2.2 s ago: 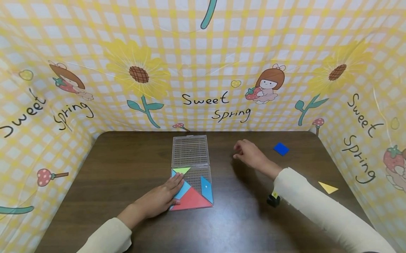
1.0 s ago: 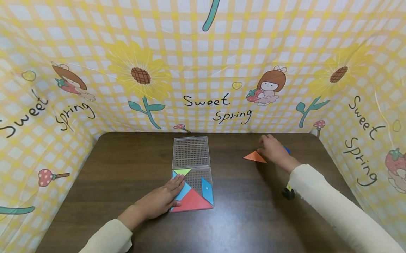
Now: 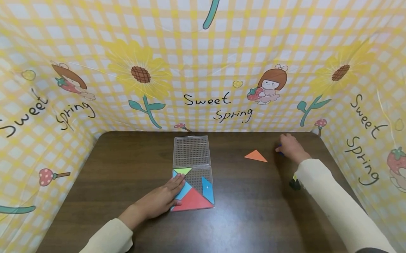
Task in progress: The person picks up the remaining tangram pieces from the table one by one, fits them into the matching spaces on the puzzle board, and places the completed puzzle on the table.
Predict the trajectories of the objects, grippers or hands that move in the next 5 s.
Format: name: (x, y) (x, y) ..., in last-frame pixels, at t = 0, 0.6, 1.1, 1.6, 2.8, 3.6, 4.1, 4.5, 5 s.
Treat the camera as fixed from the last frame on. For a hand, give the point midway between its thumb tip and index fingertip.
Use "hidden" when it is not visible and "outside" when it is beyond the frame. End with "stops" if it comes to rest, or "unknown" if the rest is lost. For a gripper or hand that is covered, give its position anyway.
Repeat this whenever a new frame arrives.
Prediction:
dark blue square tangram piece: (280, 149) (282, 148) (283, 149) (281, 145) (268, 137) (261, 137) (257, 140) (252, 140) (246, 141)
right hand: (270, 145) (274, 149) (276, 145) (274, 142) (263, 135) (257, 135) (252, 137) (248, 137) (242, 138)

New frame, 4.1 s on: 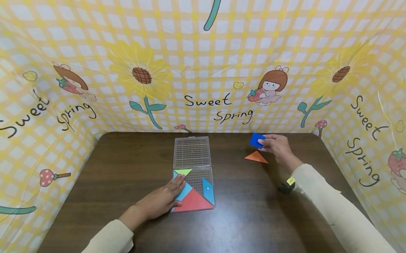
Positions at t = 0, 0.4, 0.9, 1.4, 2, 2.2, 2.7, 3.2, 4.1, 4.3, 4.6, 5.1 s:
dark blue square tangram piece: (258, 141) (253, 141) (247, 142) (242, 142) (238, 144) (237, 143) (231, 146) (227, 149) (217, 154) (215, 157) (213, 158) (206, 165)
right hand: (253, 138) (249, 138) (243, 139) (237, 139) (233, 141) (232, 140) (227, 143) (223, 146) (212, 151) (210, 152) (207, 154) (201, 160)

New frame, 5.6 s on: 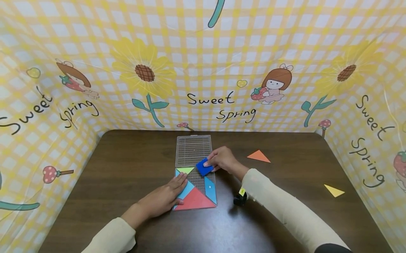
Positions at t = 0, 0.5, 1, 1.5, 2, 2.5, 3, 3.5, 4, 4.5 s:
dark blue square tangram piece: (204, 167) (201, 172) (196, 174) stops
right hand: (198, 161) (194, 166) (191, 169) stops

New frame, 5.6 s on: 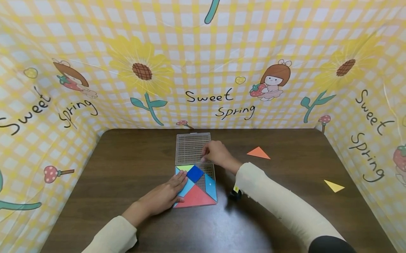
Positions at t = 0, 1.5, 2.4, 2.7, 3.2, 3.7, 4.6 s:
right hand: (195, 157) (217, 143) (234, 140) (238, 140) (246, 140) (255, 141) (274, 146)

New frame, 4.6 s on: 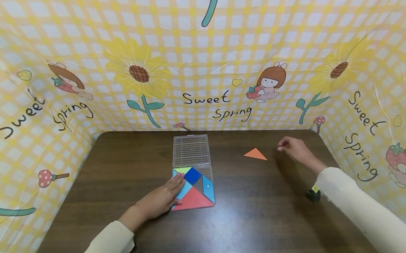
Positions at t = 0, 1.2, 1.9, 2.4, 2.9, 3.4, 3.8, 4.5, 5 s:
yellow triangle tangram piece: (331, 186) (331, 186) (331, 186) (327, 183) (320, 178) (314, 166) (307, 163) (303, 156) (297, 154)
right hand: (271, 146) (297, 164) (315, 181) (319, 185) (311, 178) (303, 164) (298, 159) (295, 153) (290, 149)

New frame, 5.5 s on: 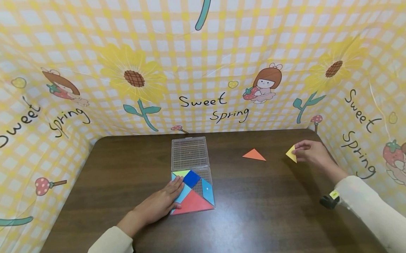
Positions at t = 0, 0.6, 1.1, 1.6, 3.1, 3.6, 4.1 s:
yellow triangle tangram piece: (292, 154) (286, 150) (280, 150) (272, 149) (249, 149) (239, 152) (230, 154)
right hand: (284, 150) (279, 147) (273, 146) (266, 144) (242, 145) (233, 147) (224, 150)

